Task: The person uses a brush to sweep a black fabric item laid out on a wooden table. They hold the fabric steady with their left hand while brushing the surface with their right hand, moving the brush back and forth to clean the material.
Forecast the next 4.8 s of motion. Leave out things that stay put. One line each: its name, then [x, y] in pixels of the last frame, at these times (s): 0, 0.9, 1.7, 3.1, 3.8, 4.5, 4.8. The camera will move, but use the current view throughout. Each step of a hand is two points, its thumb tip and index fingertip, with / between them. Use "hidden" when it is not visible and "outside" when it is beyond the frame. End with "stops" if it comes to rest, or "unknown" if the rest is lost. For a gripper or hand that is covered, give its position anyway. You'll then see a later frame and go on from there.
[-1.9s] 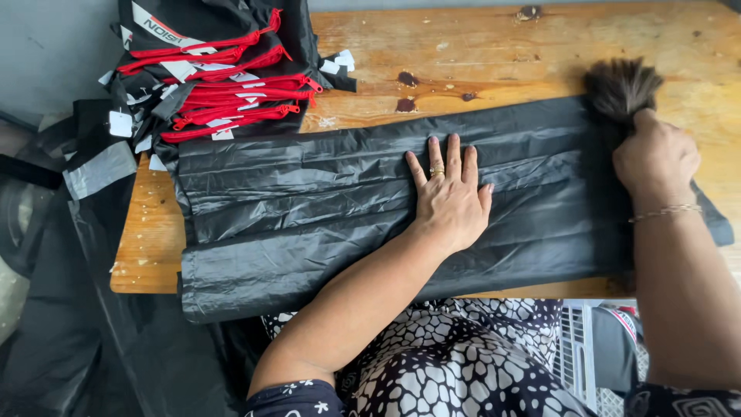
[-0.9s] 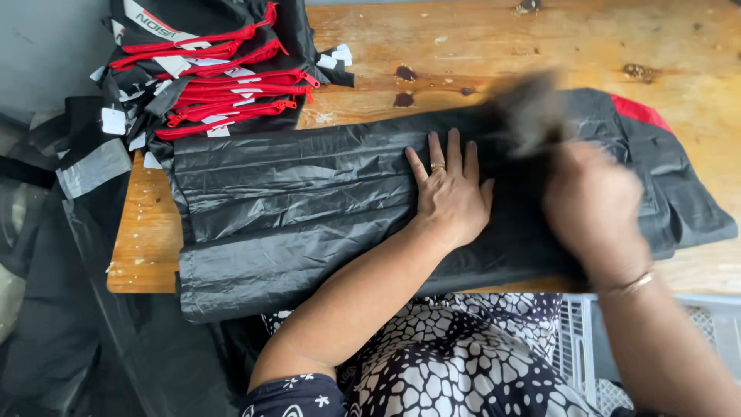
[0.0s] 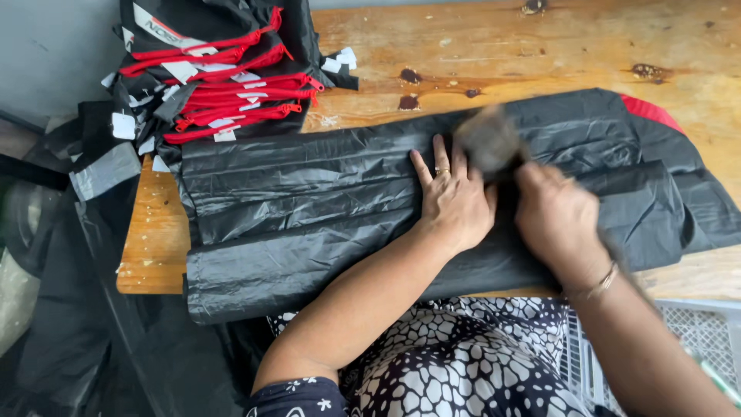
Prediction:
feather duster with green handle: [498, 151] [566, 115] [574, 113] [448, 155] [434, 156] [448, 155] [578, 118]
long black fabric garment with red patch: [435, 208] [445, 211] [459, 206] [462, 201] [463, 197] [462, 196] [482, 197]
left hand: [495, 187]/[473, 160] [487, 197]/[467, 177] [433, 197]/[423, 180] [440, 188]/[432, 176] [427, 188]/[435, 180] [441, 185]/[435, 152] [474, 177]/[465, 142]
right hand: [528, 185]/[528, 189] [587, 155]/[588, 152] [593, 149]/[597, 150] [480, 194]/[475, 186] [469, 196]/[463, 189] [480, 195]/[477, 187] [601, 162]/[602, 161]

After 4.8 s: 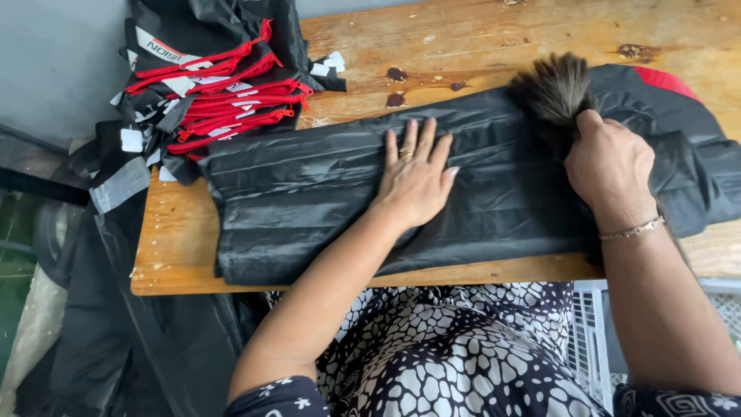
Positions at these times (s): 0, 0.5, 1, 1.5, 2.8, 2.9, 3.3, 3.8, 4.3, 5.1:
feather duster with green handle: [560, 102] [563, 111] [571, 110] [571, 111] [437, 127] [411, 132] [608, 93] [440, 128] [435, 130] [542, 105]
long black fabric garment with red patch: [469, 185] [530, 179] [529, 179] [530, 179] [533, 174] [531, 172] [527, 174] [538, 171] [535, 173] [518, 170]
left hand: [459, 166]/[450, 133] [497, 180]/[483, 148] [448, 172]/[433, 151] [445, 165]/[423, 160] [407, 156]/[400, 127] [407, 162]/[395, 128] [407, 154]/[397, 127] [404, 158]/[394, 126] [404, 157]/[395, 127] [377, 167]/[377, 140]
right hand: [586, 144]/[588, 143] [585, 151]/[585, 149] [592, 148]/[595, 148] [591, 145]/[594, 147] [472, 157]/[471, 155] [445, 168]/[441, 159] [620, 135]/[625, 134] [477, 161]/[476, 157] [468, 167]/[467, 164] [560, 143]/[565, 140]

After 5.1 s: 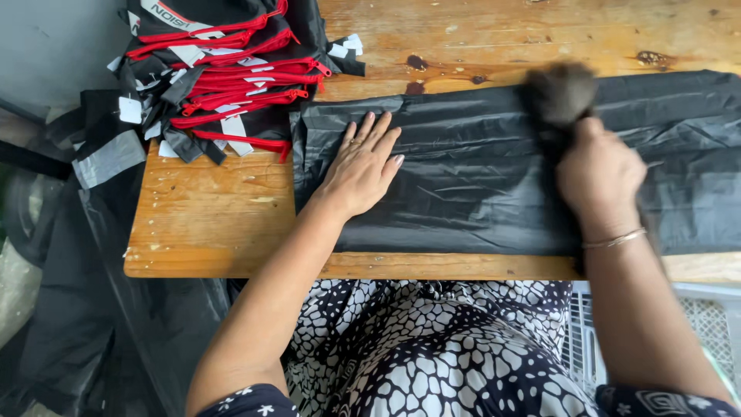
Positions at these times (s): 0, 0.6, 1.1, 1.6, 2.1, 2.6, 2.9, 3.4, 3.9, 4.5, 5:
feather duster with green handle: [567, 107] [595, 111] [413, 214] [405, 214] [423, 147] [502, 121] [514, 108] [551, 107] [560, 107] [494, 109] [521, 83]
long black fabric garment with red patch: [544, 169] [548, 172] [542, 168] [540, 163] [546, 158] [551, 156] [559, 153] [572, 153] stops
left hand: [399, 157]/[399, 129] [400, 171]/[390, 134] [397, 165]/[391, 138] [395, 162]/[390, 137] [384, 165]/[387, 138] [406, 169]/[397, 152] [387, 162]/[395, 157] [466, 206]/[462, 165] [435, 186]/[420, 147] [407, 199]/[396, 143] [405, 195]/[386, 143]
right hand: [583, 145]/[587, 143] [606, 153]/[612, 154] [444, 232]/[437, 224] [437, 228]/[432, 218] [455, 184]/[452, 178] [529, 155]/[528, 158] [540, 144]/[543, 145] [560, 140]/[574, 139] [565, 141]/[580, 139] [505, 135]/[518, 138] [540, 117]/[542, 115]

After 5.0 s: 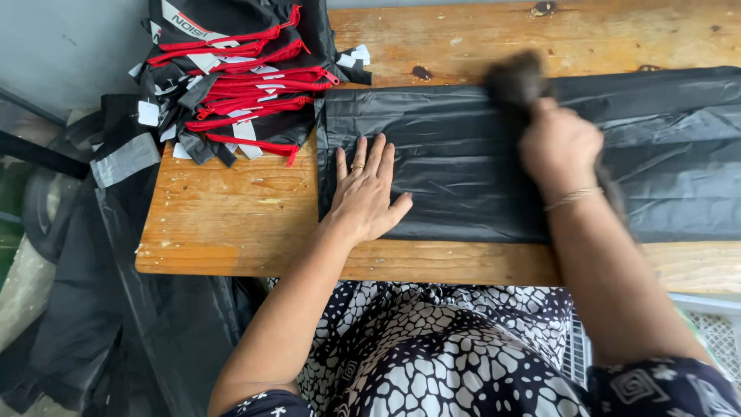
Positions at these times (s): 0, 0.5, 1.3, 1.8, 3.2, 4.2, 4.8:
feather duster with green handle: [523, 90] [412, 121] [457, 120] [629, 96] [510, 129] [509, 128] [483, 126]
long black fabric garment with red patch: [577, 158] [577, 157] [579, 160] [577, 159] [538, 176] [528, 174] [530, 170]
left hand: [408, 199]/[390, 148] [409, 196]/[393, 148] [410, 189]/[394, 146] [407, 187]/[391, 146] [437, 185]/[430, 151] [428, 172]/[425, 151] [431, 170]/[427, 145]
right hand: [542, 124]/[544, 121] [442, 148]/[439, 148] [486, 152]/[485, 153] [633, 137]/[641, 132] [526, 163]/[537, 160] [538, 157]/[540, 161] [520, 159]/[520, 159]

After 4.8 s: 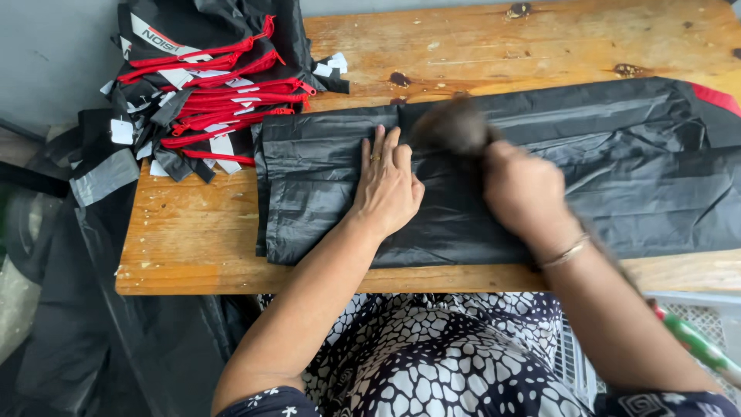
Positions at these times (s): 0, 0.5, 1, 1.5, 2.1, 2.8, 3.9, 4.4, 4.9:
feather duster with green handle: [463, 134] [555, 98] [452, 199] [512, 251] [495, 271] stops
long black fabric garment with red patch: [509, 178] [505, 183] [500, 179] [497, 175] [497, 176] [494, 168] [508, 204] [511, 202] [519, 204]
left hand: [411, 181]/[407, 156] [424, 180]/[410, 182] [409, 178]/[402, 177] [408, 168]/[397, 172] [427, 185]/[404, 173] [427, 183]/[406, 177] [416, 198]/[396, 187] [419, 198]/[389, 182] [402, 185]/[371, 174]
right hand: [500, 168]/[500, 167] [559, 134]/[576, 129] [475, 210]/[468, 201] [428, 266]/[417, 251] [468, 108]/[468, 95] [486, 118]/[489, 99] [487, 223]/[488, 212] [487, 221]/[491, 214] [470, 223]/[484, 211]

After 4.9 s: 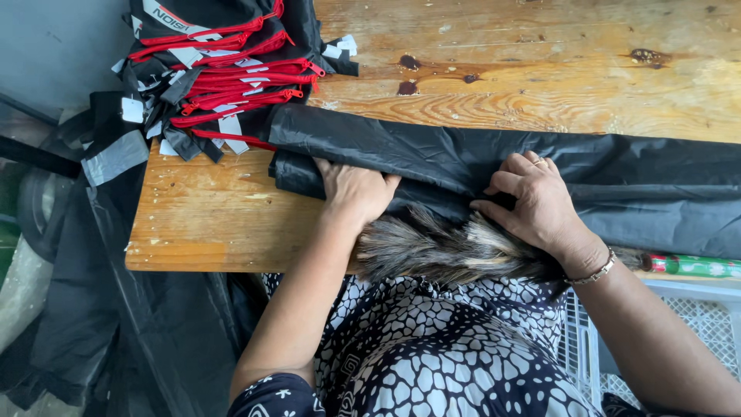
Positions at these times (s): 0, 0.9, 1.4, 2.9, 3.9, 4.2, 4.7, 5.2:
feather duster with green handle: [507, 255] [507, 255] [507, 255] [468, 227] [508, 124] [567, 122] [553, 116] [498, 192]
long black fabric garment with red patch: [527, 185] [527, 180] [526, 160] [502, 150] [483, 178] [473, 189] [450, 195] [449, 194]
left hand: [407, 166]/[377, 155] [453, 141]/[448, 116] [456, 146]/[449, 107] [447, 170]/[446, 161] [394, 194]/[410, 200] [435, 221]/[417, 190] [485, 217]/[473, 140] [462, 202]/[454, 191]
right hand: [476, 205]/[491, 193] [471, 198]/[495, 179] [463, 205]/[476, 175] [490, 229]/[487, 222] [541, 146]/[537, 141] [596, 153]/[597, 150] [577, 149]/[587, 140] [524, 223]/[533, 204]

